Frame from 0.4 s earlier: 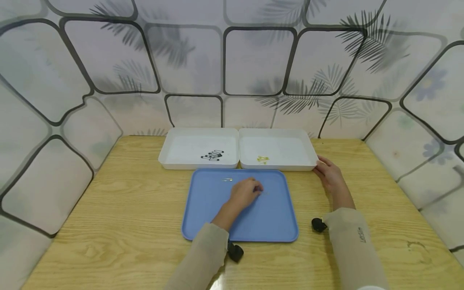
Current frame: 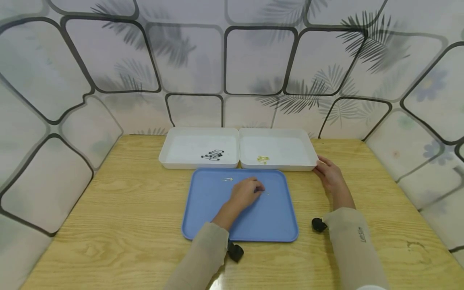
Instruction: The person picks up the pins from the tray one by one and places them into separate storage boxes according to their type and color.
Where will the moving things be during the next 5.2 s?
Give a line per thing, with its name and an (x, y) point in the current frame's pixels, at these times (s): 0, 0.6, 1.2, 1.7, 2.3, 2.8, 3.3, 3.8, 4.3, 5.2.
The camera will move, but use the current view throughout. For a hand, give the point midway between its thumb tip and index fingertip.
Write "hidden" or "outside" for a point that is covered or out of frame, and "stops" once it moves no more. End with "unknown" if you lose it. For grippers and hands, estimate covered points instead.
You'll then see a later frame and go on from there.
gold safety pin: hidden (266, 194) (264, 187) (263, 168) (265, 150) (263, 155) hidden hidden hidden hidden
left hand: (262, 192) (265, 193) (262, 185) (263, 166) (264, 148) (262, 152) (259, 150) (265, 149) (254, 152) (228, 167)

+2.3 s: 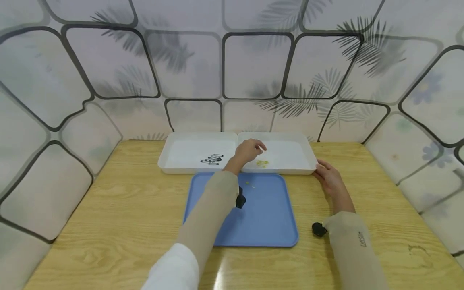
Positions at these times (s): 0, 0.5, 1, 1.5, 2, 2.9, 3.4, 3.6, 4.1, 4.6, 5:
left hand: (263, 152) (261, 155) (258, 153) (264, 152) (253, 156) (228, 171) (226, 179) (225, 181) stops

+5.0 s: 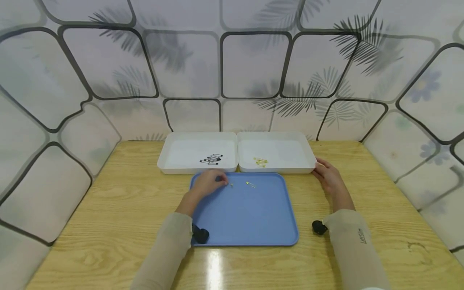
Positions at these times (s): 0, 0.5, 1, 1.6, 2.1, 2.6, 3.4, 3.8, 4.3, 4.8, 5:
gold safety pin: (230, 185) (230, 185) (231, 183) (237, 170) (248, 153) (260, 150) (266, 161) (264, 162) hidden hidden hidden
left hand: (227, 183) (228, 183) (229, 181) (234, 167) (246, 152) (258, 150) (265, 161) (263, 158) (258, 152) (251, 159) (249, 164)

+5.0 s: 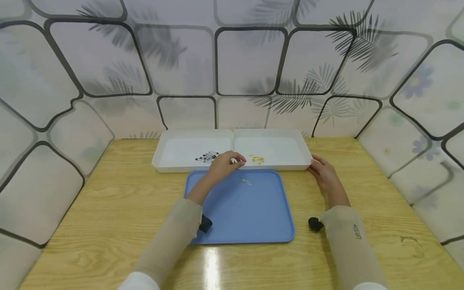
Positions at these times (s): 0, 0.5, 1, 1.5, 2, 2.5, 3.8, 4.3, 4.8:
gold safety pin: (246, 181) (246, 181) (246, 181) (246, 181) (246, 182) (246, 182) (247, 182) (250, 180) (252, 168)
left hand: (245, 162) (245, 171) (246, 178) (246, 180) (245, 182) (244, 182) (246, 181) (249, 178) (251, 166)

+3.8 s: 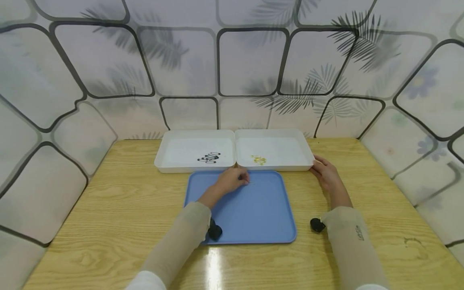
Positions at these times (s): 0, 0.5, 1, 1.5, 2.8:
gold safety pin: (249, 183) (252, 180) (254, 168) (256, 156) (258, 158)
left hand: (248, 182) (251, 179) (253, 166) (254, 152) (256, 154)

